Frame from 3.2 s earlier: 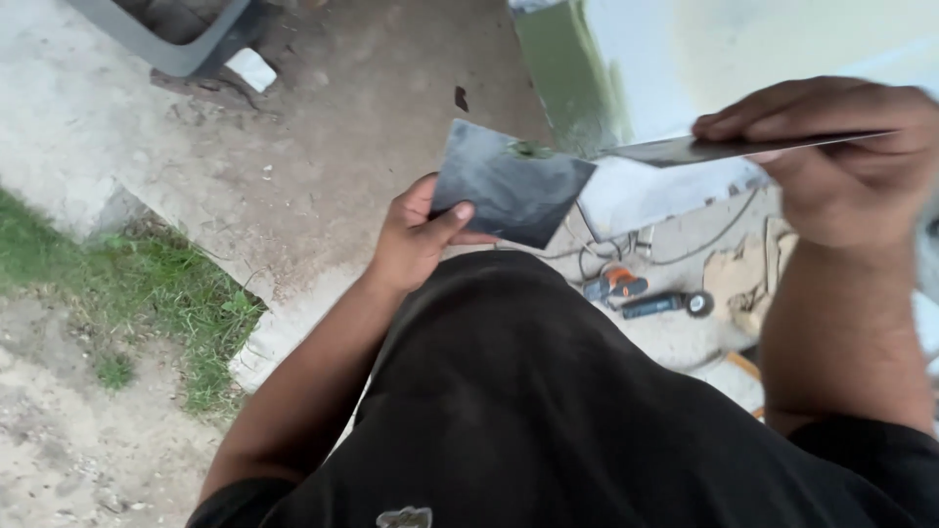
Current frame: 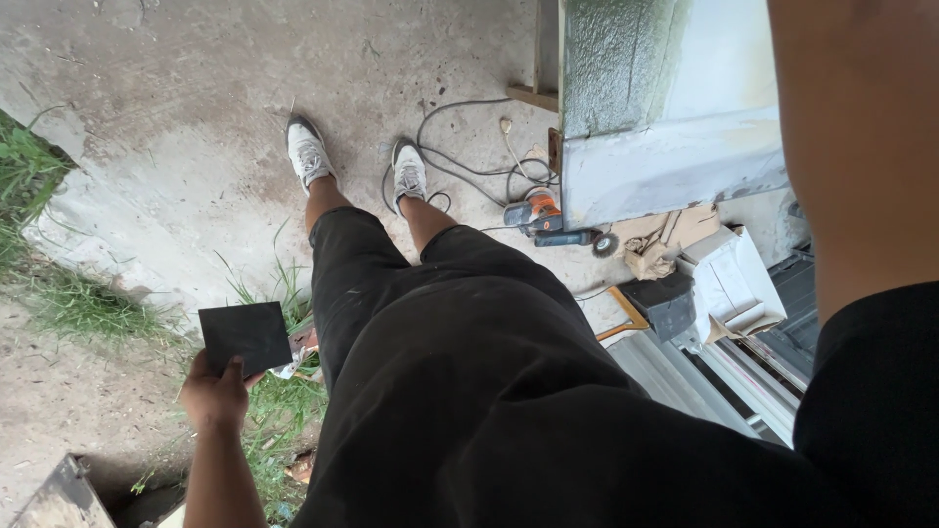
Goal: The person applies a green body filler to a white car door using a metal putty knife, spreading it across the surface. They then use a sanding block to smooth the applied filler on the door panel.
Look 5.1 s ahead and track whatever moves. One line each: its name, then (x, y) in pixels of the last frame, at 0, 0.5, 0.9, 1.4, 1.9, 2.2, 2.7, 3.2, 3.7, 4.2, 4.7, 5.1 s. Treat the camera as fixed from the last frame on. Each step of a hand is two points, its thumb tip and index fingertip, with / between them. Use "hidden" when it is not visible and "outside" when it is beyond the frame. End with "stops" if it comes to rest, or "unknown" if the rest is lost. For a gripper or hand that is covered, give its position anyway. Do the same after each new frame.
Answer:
wide dark metal filler spreader: (245, 337) (246, 334) (244, 337) (237, 333) (226, 327) (215, 323) (201, 318) (156, 282) (380, 101) hidden hidden hidden
gray metal putty spreader: hidden hidden hidden (580, 77) (589, 103) (585, 133) (581, 215) (705, 204) (919, 478) hidden hidden (728, 476)
left hand: (242, 359)/(231, 348) (238, 351)/(226, 344) (241, 358)/(232, 348) (234, 355)/(220, 339) (223, 350)/(211, 335) (210, 347)/(200, 332) (186, 335)/(177, 328) (141, 301)/(122, 287) (278, 131)/(274, 68) unknown

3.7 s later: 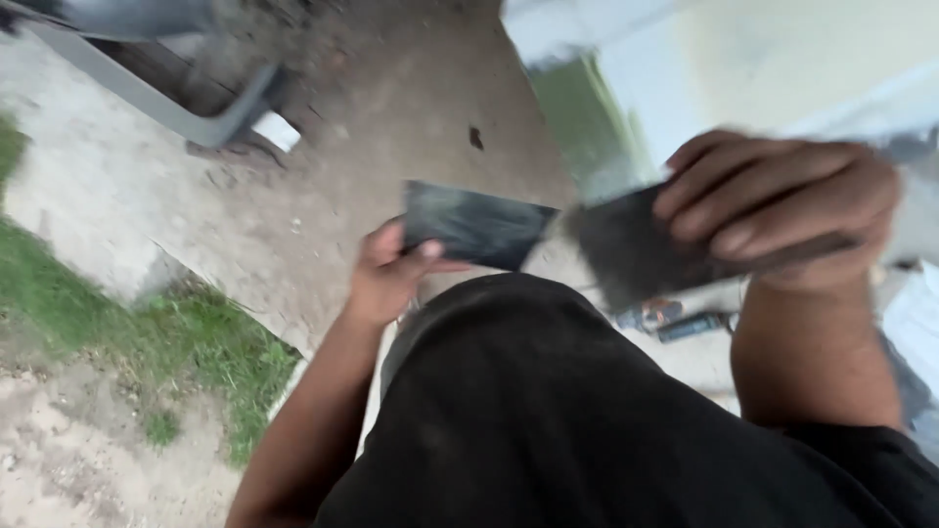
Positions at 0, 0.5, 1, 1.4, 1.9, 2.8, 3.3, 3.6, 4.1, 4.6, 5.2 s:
wide dark metal filler spreader: (472, 226) (303, 179) (384, 282) (588, 269) (605, 215) outside outside outside outside outside outside
gray metal putty spreader: (653, 246) (506, 241) (551, 376) (696, 339) (652, 266) (527, 235) (619, 276) (625, 264) (617, 258) (660, 181) outside
left hand: (436, 248)/(431, 227) (234, 191)/(259, 171) (297, 256)/(330, 232) (513, 289)/(530, 273) (574, 240)/(561, 238) outside outside outside outside outside outside
right hand: (754, 258)/(726, 230) (538, 269)/(543, 247) (534, 380)/(543, 353) (725, 368)/(757, 368) (669, 280)/(693, 287) (531, 240)/(555, 235) (627, 278)/(639, 284) (636, 266)/(648, 266) (630, 270)/(638, 274) (678, 201)/(677, 215) outside

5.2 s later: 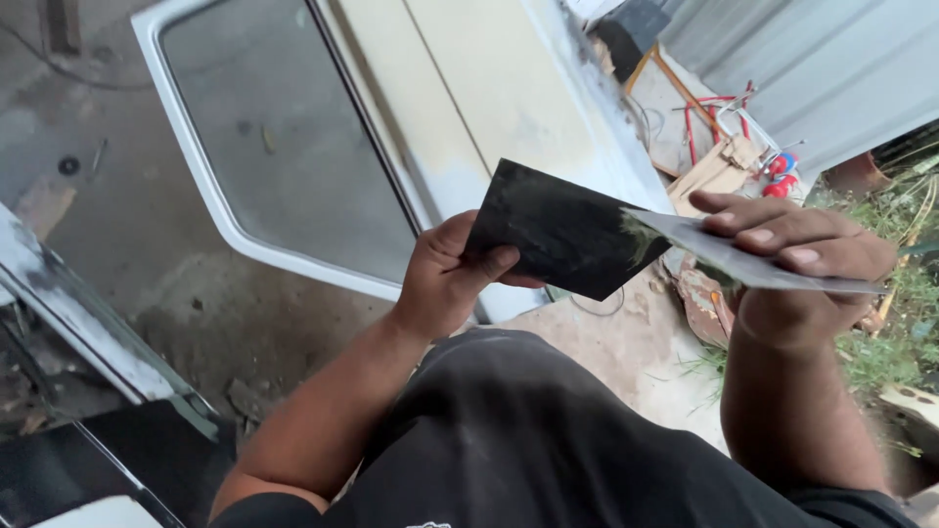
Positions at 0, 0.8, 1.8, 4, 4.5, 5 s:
wide dark metal filler spreader: (565, 230) (568, 258) (602, 286) (381, 442) (375, 450) (375, 449)
gray metal putty spreader: (741, 257) (745, 299) (626, 320) hidden hidden hidden
left hand: (512, 257)/(516, 219) (502, 274)/(511, 233) (558, 318)/(586, 298) (368, 457)/(360, 444) (362, 466)/(353, 455) (364, 463)/(358, 454)
right hand: (772, 275)/(785, 257) (702, 295)/(713, 276) (629, 331)/(648, 313) (717, 273)/(722, 265) unknown

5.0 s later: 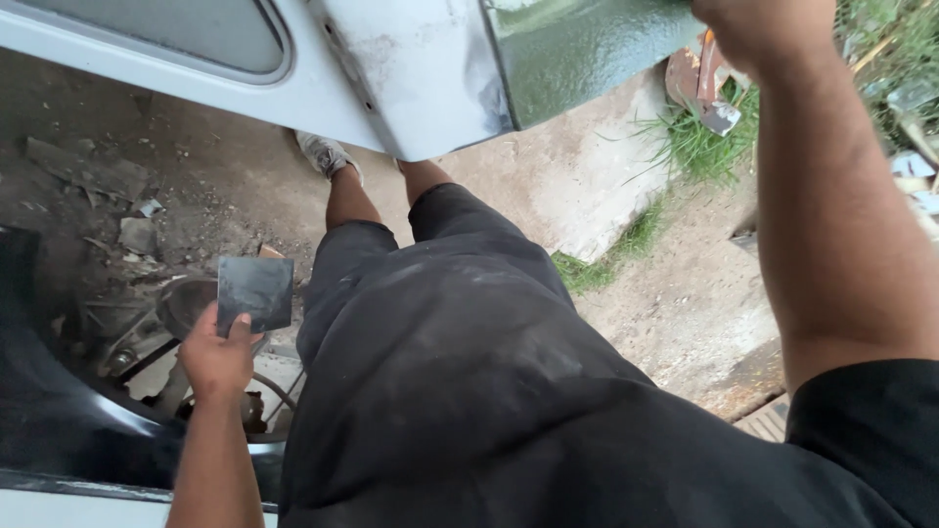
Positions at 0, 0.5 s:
right hand: (726, 11)/(727, 16) (675, 40)/outside

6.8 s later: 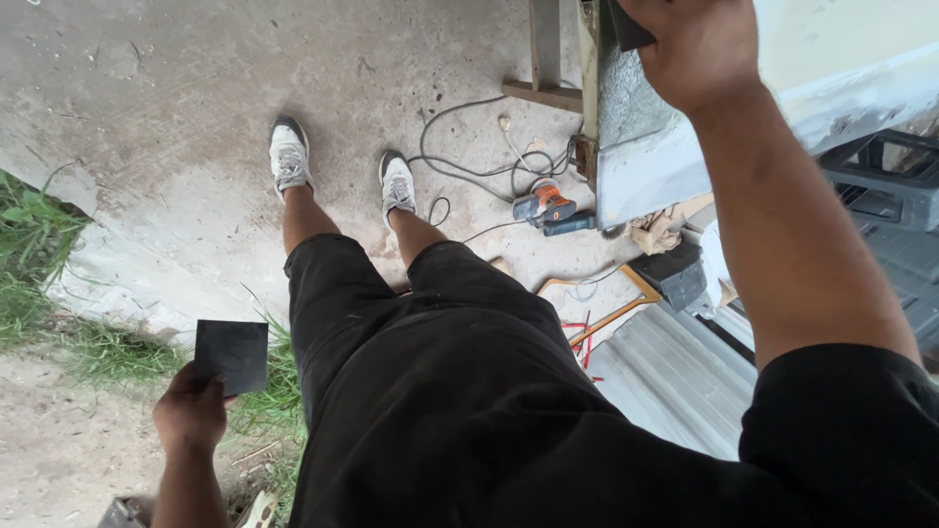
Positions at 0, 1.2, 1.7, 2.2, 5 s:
wide dark metal filler spreader: (230, 356) (227, 343) (221, 341) (219, 323) (403, 250)
gray metal putty spreader: hidden (628, 111) (624, 156) (648, 220) hidden
left hand: (216, 382)/(210, 363) (211, 369)/(207, 350) (204, 367)/(198, 347) (199, 349)/(198, 331) (386, 273)/(379, 265)

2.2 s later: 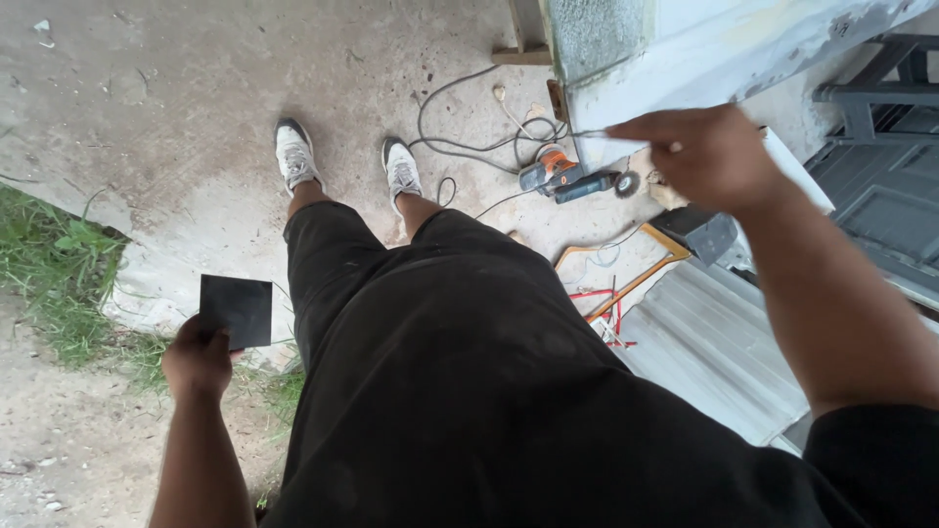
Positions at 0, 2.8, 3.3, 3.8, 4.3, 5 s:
wide dark metal filler spreader: (236, 311) (396, 223) stops
gray metal putty spreader: (613, 147) hidden hidden outside outside (612, 83)
left hand: (220, 335)/(218, 319) (381, 247)/(375, 240) (386, 246)/(380, 236) (384, 246)/(379, 237) (383, 246)/(379, 237) (380, 241)/(374, 231)

